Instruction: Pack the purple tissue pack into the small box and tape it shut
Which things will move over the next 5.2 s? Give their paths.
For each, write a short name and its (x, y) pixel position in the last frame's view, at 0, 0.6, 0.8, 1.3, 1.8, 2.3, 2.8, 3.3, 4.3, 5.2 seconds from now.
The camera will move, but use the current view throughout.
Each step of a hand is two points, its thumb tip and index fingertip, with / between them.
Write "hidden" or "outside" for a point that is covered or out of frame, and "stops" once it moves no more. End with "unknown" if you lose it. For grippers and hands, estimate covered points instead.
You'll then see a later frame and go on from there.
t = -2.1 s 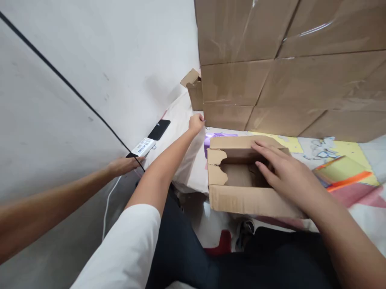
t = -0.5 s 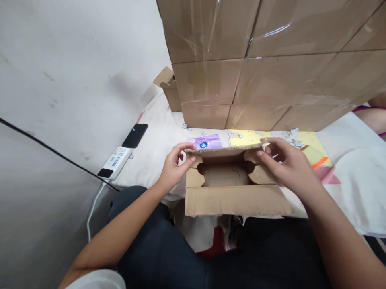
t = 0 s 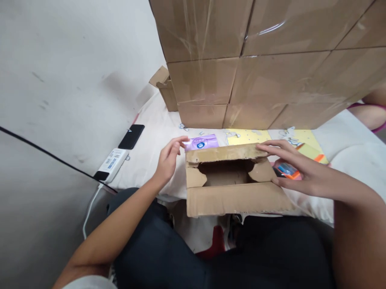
small cardboard box: (229, 178) (230, 171) (231, 171) (231, 179) (227, 178) (224, 178) (225, 182) (220, 185) (218, 159) (223, 161)
purple tissue pack: (201, 144) (187, 147) (187, 134) (235, 154) (234, 176) (226, 176) (225, 174) (225, 174) hidden hidden
orange and blue tape dispenser: (300, 163) (300, 163) (300, 163) (300, 163) (300, 163) (300, 163) (300, 163) (300, 163) (297, 164) (310, 171)
left hand: (182, 143)/(190, 138) (190, 155)/(194, 139) (182, 145)/(177, 129) (207, 167)/(221, 137) (227, 183)/(230, 164) (218, 184)/(226, 167) (195, 155)/(200, 144) (189, 158)/(201, 156) (213, 176)/(224, 166) (232, 176)/(242, 166)
right hand: (271, 175)/(258, 147) (262, 138)/(262, 147) (260, 138)/(262, 148) (262, 139)/(262, 149) (260, 141)/(262, 152) (259, 142)/(261, 154) (266, 161)/(256, 154) (264, 221)/(248, 158) (322, 149)/(331, 156) (317, 170)/(313, 159)

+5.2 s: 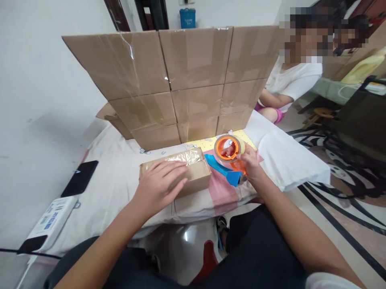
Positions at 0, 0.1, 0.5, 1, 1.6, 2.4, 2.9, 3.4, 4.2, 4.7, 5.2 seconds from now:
small cardboard box: (175, 171) (175, 173) (176, 180) stops
orange and blue tape dispenser: (229, 158) (230, 160) (250, 168) (255, 162) (243, 158) hidden hidden (252, 144) (224, 157) stops
strip of clear tape: hidden hidden hidden hidden (241, 185) (231, 200) (235, 205) (227, 195) (204, 183) (180, 175) (168, 172)
left hand: (183, 180)/(189, 170) (201, 165)/(204, 151) (239, 147)/(240, 139) (245, 176)/(236, 178) (243, 187)/(246, 180) (231, 193)/(216, 167) (233, 196)/(220, 169) (221, 194)/(207, 172) (207, 186)/(191, 163) (175, 175)/(172, 173) (171, 192)/(166, 183)
right hand: (235, 156)/(232, 150) (238, 160)/(234, 152) (269, 162)/(253, 165) (284, 146)/(256, 151) (261, 151)/(251, 167) unknown

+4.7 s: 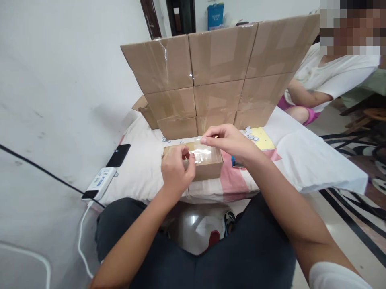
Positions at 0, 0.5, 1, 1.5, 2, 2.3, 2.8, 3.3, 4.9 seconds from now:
strip of clear tape: (197, 153) (181, 154) (185, 155) (182, 153) (196, 150) stops
left hand: (192, 156)/(190, 154) (187, 171)/(184, 162) (193, 173)/(191, 160) (195, 170)/(192, 158) (193, 171)/(193, 162) stops
right hand: (199, 141)/(203, 146) (190, 147)/(194, 151) (193, 149)/(194, 153) (195, 149)/(198, 143) (259, 129)/(257, 130) (257, 141)/(258, 139) (259, 140)/(257, 140) (261, 143)/(259, 143) unknown

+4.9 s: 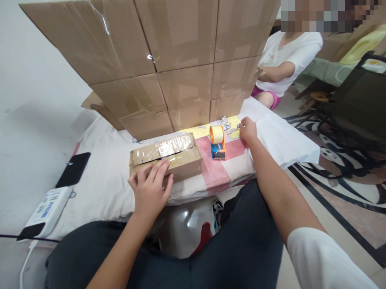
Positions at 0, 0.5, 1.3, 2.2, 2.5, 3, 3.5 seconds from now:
small cardboard box: (165, 158) (165, 158) (157, 162) (155, 163) (154, 160) (156, 159) (157, 154)
small white sticker: hidden (239, 125) (189, 170) (184, 177) (181, 178) (181, 177) hidden
left hand: (170, 175)/(169, 163) (170, 174)/(169, 162) (152, 171)/(155, 164) (181, 182)/(164, 164) (180, 179)/(164, 167) (181, 180)/(165, 170) (183, 176)/(173, 167)

